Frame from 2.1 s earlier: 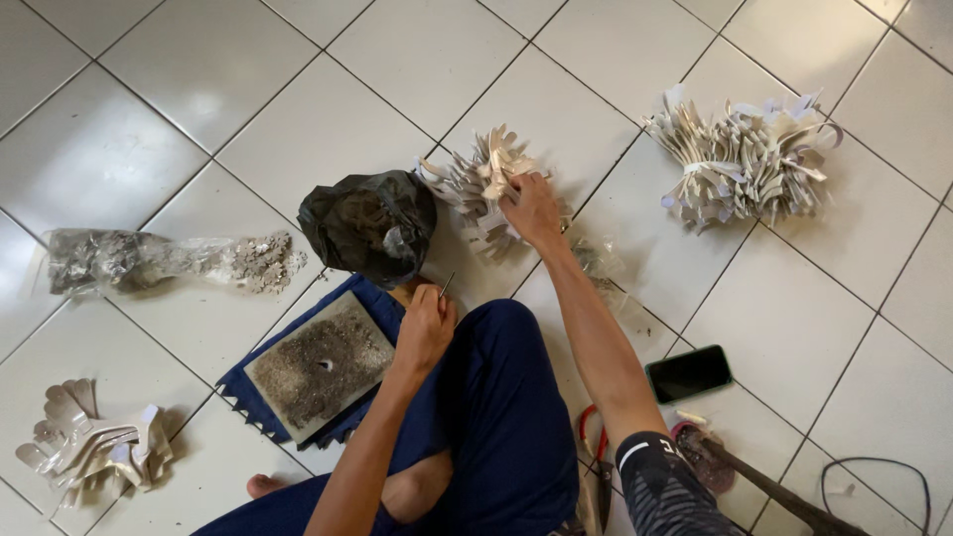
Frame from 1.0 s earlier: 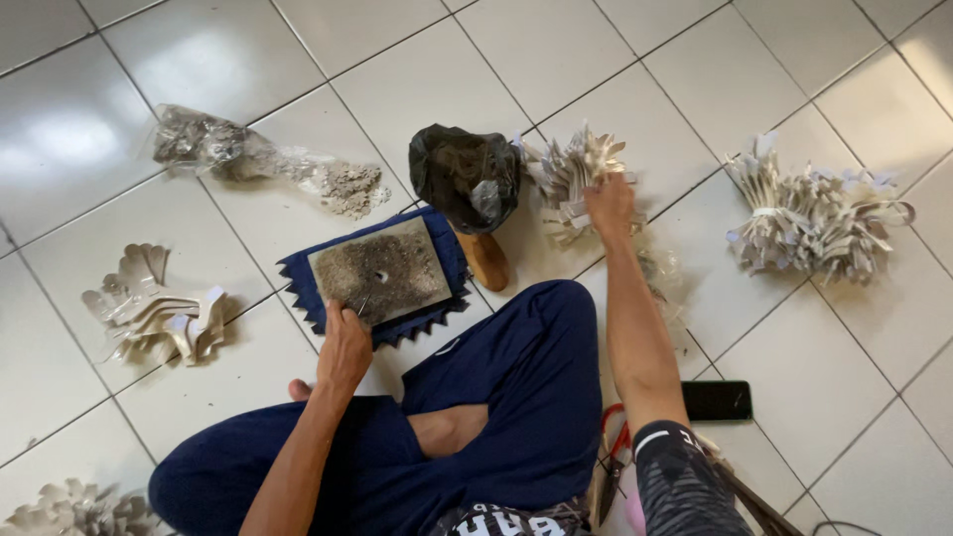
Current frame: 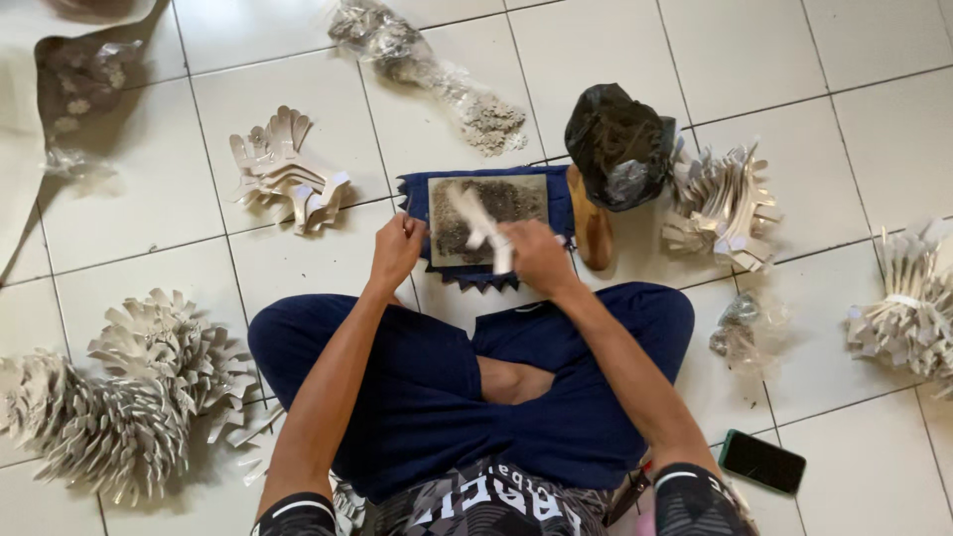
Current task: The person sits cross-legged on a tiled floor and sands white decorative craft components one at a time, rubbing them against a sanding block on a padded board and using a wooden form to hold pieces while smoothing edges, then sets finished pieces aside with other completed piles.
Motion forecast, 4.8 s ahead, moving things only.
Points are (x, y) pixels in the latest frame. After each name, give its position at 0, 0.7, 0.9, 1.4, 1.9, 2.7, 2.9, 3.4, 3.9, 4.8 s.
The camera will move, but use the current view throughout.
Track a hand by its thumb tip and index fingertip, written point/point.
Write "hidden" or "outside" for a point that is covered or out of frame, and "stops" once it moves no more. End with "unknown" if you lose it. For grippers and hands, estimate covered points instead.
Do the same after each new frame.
wooden mallet block: (591, 223) (591, 223) (591, 223) (591, 223) (591, 223) (591, 223) (586, 218) (599, 242) (499, 227) (506, 238)
thin metal punch: (407, 213) (435, 217) (439, 215) (432, 236) (415, 214) (444, 227) stops
white Y-shaped cutout piece: (479, 216) (498, 236) (498, 239) (511, 236) (497, 231) (505, 236) (505, 236) (505, 236) (480, 228) (485, 233)
white branched cutout piece: (499, 249) (493, 274) (493, 275) (489, 260) (482, 251) (503, 256) (503, 256) (503, 256) (475, 245) (478, 246)
left hand: (424, 221)/(413, 233) (445, 227)/(437, 237) (453, 230)/(445, 232) (455, 244)/(444, 253) (421, 228)/(427, 231) (444, 228)/(447, 227) (445, 229)/(448, 227) (450, 229)/(448, 229) (443, 227)/(445, 224) (445, 234)/(449, 231)
right hand: (513, 247)/(502, 227) (529, 243)/(507, 230) (529, 237)/(511, 224) (484, 276)/(487, 248) (482, 260)/(481, 232) (575, 236)/(584, 229) (577, 252)/(617, 225) (598, 264)/(585, 263) (498, 254)/(477, 241) (500, 268)/(484, 250)

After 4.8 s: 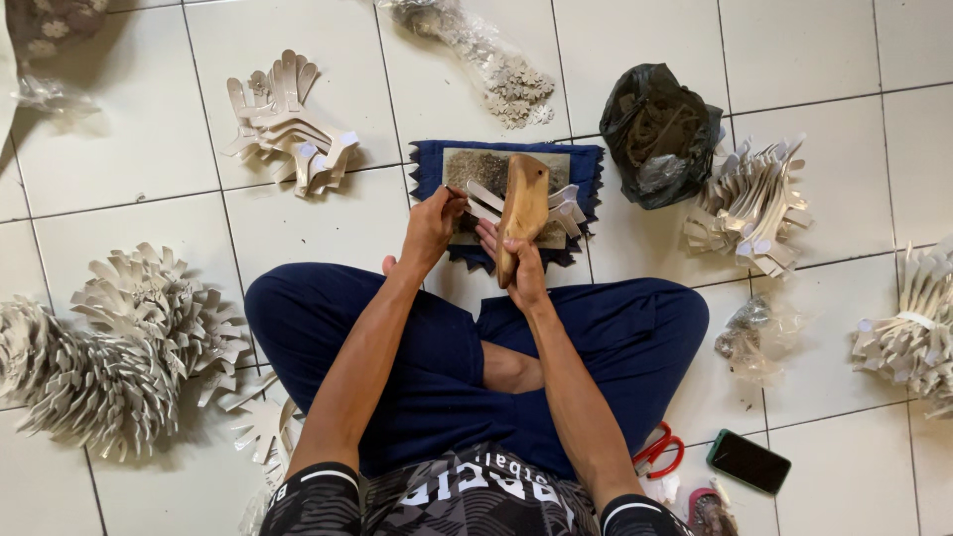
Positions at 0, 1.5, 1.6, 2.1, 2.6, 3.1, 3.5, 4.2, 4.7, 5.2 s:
wooden mallet block: (523, 213) (538, 193) (532, 191) (521, 202) (521, 203) (521, 203) (521, 202) (530, 202) (508, 204) (453, 284)
thin metal punch: (456, 194) (436, 182) (431, 181) (456, 177) (460, 183) (460, 183) (462, 179) (472, 189) (440, 173) (405, 155)
white Y-shaped cutout piece: (497, 203) (495, 200) (491, 200) (489, 205) (490, 206) (490, 206) (491, 204) (496, 204) (547, 203) (519, 210)
white branched cutout piece: (488, 216) (487, 217) (484, 216) (477, 217) (476, 218) (476, 218) (477, 216) (490, 219) (488, 215) (514, 228)
left hand: (455, 201)/(459, 198) (439, 188)/(442, 185) (436, 185)/(439, 184) (459, 184)/(463, 180) (462, 190)/(466, 187) (462, 190)/(465, 187) (466, 188)/(466, 185) (468, 198)/(475, 184) (473, 201)/(479, 190) (400, 173)/(415, 188)
right hand: (509, 242)/(494, 220) (516, 220)/(504, 206) (511, 217)/(500, 199) (497, 227)/(491, 203) (496, 229)/(492, 203) (496, 229)/(492, 204) (497, 226)/(491, 202) (502, 225)/(505, 206) (502, 246)/(520, 237) (472, 323)/(476, 271)

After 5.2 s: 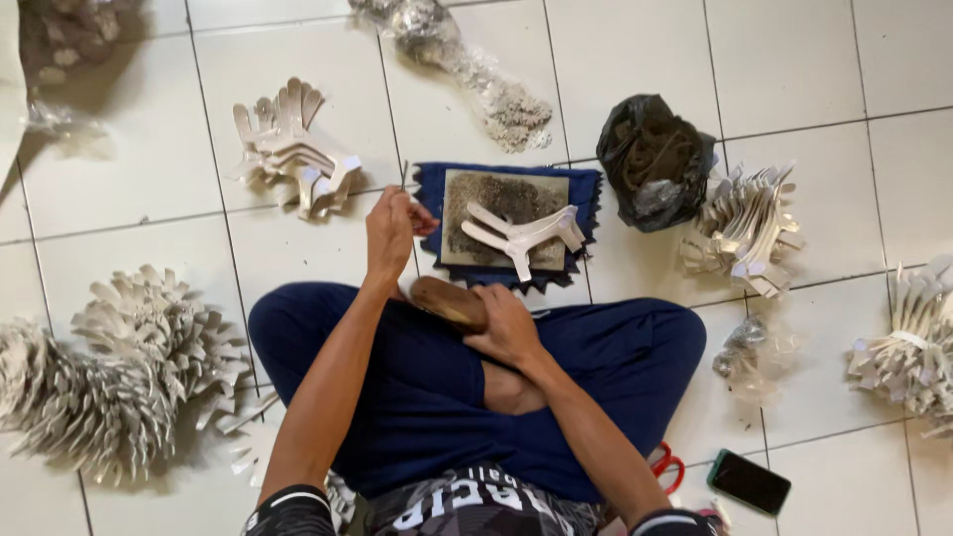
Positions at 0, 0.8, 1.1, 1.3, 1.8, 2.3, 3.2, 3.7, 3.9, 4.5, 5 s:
wooden mallet block: (453, 304) (469, 294) (469, 294) (469, 294) (463, 290) (456, 287) (477, 306) stops
thin metal punch: (405, 176) (408, 198) (253, 149) (243, 189) (257, 179) (424, 195) (428, 241) (416, 248) (423, 244) (660, 215) (596, 184)
white Y-shaped cutout piece: (517, 229) (537, 199) (486, 168) (370, 125) (318, 162) (295, 147) stops
white branched cutout piece: (512, 247) (533, 217) (500, 175) (379, 147) (328, 186) (303, 165) (303, 165) (303, 165) (303, 165) (303, 165) hidden
white Y-shaped cutout piece: hidden hidden hidden hidden hidden hidden (748, 212) (741, 208) (779, 211) (755, 247) (629, 251)
white branched cutout piece: hidden hidden hidden hidden hidden hidden hidden (704, 245) (720, 244) (717, 256) (608, 259)
left hand: (400, 194)/(415, 208) (418, 202)/(432, 213) (296, 155)/(295, 152) (263, 163)/(283, 179) (279, 174)/(275, 178) (429, 207)/(438, 221) (427, 251)/(435, 266) (414, 259)/(419, 273) (422, 253)/(424, 269) (672, 246)/(654, 238) (623, 224)/(605, 222)
right hand: (470, 341)/(475, 289) (562, 231)/(561, 207) (509, 187)/(512, 169) (393, 155)/(398, 139) (361, 187)/(391, 157) (473, 299)/(483, 270) (722, 234)/(748, 234) (720, 225)/(743, 227) (750, 230)/(755, 236) (710, 261)/(710, 261) (607, 275)/(604, 277)

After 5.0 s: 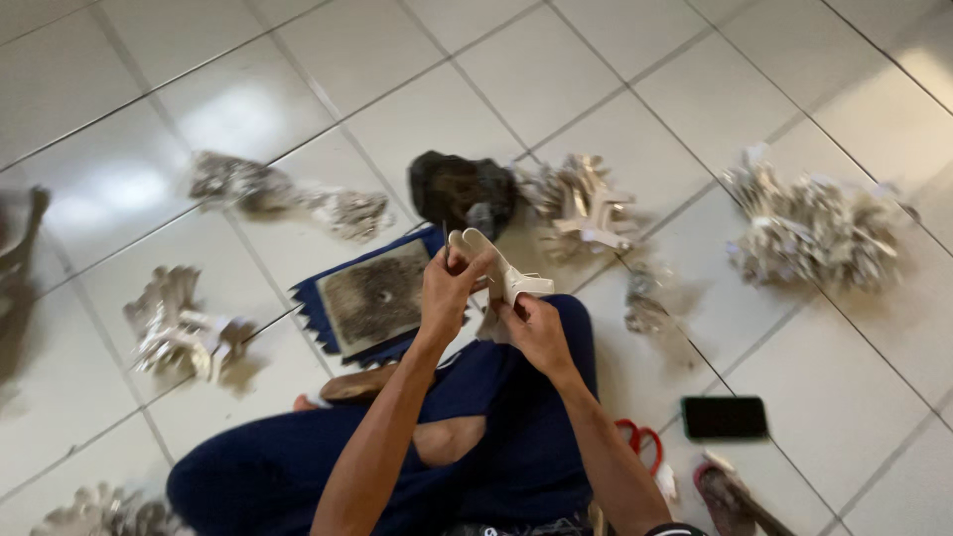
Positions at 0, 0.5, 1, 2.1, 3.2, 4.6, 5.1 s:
wooden mallet block: (362, 384) (362, 384) (362, 384) (362, 384) (362, 384) (380, 389) (400, 311)
thin metal punch: (445, 238) (354, 337) (345, 313) (354, 318) (332, 312) (358, 308) (338, 310)
white Y-shaped cutout piece: (506, 275) (413, 300) (423, 288) (413, 296) (417, 299) (422, 306) (393, 312)
white branched cutout piece: (493, 290) (416, 321) (421, 314) (394, 318) (386, 323) (427, 324) (392, 330)
left hand: (484, 257)/(471, 263) (375, 343)/(361, 356) (372, 317)/(359, 331) (368, 326)/(356, 330) (338, 320)/(340, 315) (365, 311)/(368, 310) (346, 313)/(348, 308)
right hand: (501, 304)/(503, 307) (415, 326)/(429, 326) (433, 315)/(449, 310) (418, 324)/(389, 315) (405, 329)/(382, 313) (438, 411)/(423, 373) (415, 323)/(405, 307)

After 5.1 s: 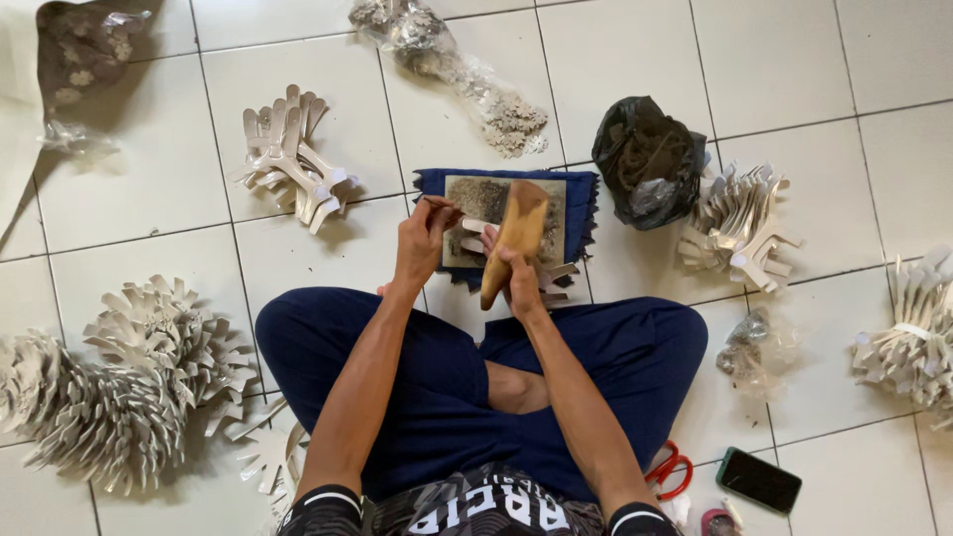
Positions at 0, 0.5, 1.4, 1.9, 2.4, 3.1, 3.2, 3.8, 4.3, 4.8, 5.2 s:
wooden mallet block: (517, 238) (513, 242) (554, 226) (513, 238) (516, 243) (527, 238) (522, 240) (517, 238) (518, 238) (537, 241) (577, 222)
thin metal punch: (441, 203) (452, 210) (467, 216) (459, 221) (451, 225) (429, 214) (439, 219) (457, 224) (458, 226) (465, 228) (471, 227)
white Y-shaped cutout piece: (485, 228) (484, 228) (512, 234) (531, 228) (493, 243) stops
white branched cutout piece: (478, 246) (476, 247) (494, 260) (494, 260) (481, 261) (476, 245) (475, 244) (477, 241) (479, 241) (498, 244) (514, 243)
left hand: (447, 209)/(450, 205) (452, 218)/(459, 215) (461, 228)/(471, 217) (468, 237)/(483, 218) (469, 249)/(451, 243) (449, 224)/(442, 225) (445, 227)/(449, 222) (451, 232)/(460, 229) (450, 238)/(461, 231) (459, 237)/(468, 229) (463, 238)/(474, 230)
right hand: (503, 250)/(493, 227) (499, 255)/(490, 231) (529, 233)/(531, 230) (498, 280)/(524, 246) (500, 270)/(487, 257) (512, 257)/(496, 238) (508, 261)/(493, 240) (502, 263)/(491, 239) (503, 263)/(492, 239) (519, 267)/(517, 253) (542, 291)/(583, 247)

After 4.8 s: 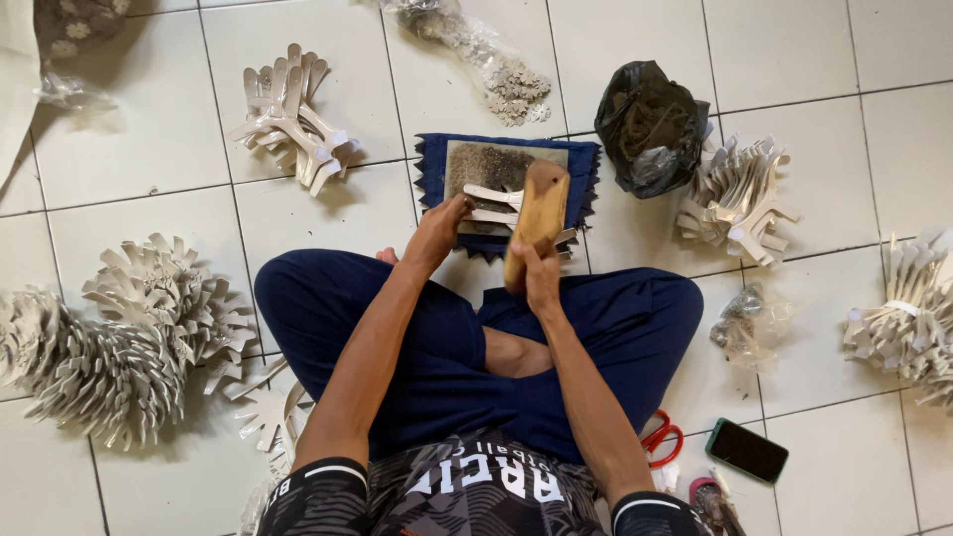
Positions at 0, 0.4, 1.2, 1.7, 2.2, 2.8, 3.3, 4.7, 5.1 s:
wooden mallet block: (538, 220) (576, 201) (462, 279) stops
thin metal punch: (466, 203) (471, 202) (382, 174) (445, 188) (405, 170) (292, 149) (297, 127) (657, 262) (655, 266)
white Y-shaped cutout piece: (503, 198) (503, 198) (503, 198) (517, 200) (506, 186) (316, 96) stops
white branched cutout piece: (499, 219) (515, 218) (517, 220) (514, 219) (512, 205) (355, 158) (341, 144) hidden hidden
white Y-shaped cutout piece: (761, 211) (761, 211) (761, 211) (761, 211) (761, 211) (761, 211) (761, 211) (767, 211) (811, 216)
left hand: (460, 212)/(469, 203) (464, 212)/(475, 204) (395, 178)/(407, 183) (469, 202)/(449, 207) (431, 179)/(420, 191) (318, 153)/(309, 157) (314, 142)/(309, 144) (667, 280)/(649, 289) (663, 280)/(640, 285)
right hand: (519, 243)/(517, 230) (541, 262)/(584, 219) (487, 300)/(486, 255) (521, 240)/(544, 220) (505, 221)/(515, 222) (349, 136)/(362, 116) (406, 160)/(416, 147) (713, 225)/(734, 225) (746, 235)/(757, 246)

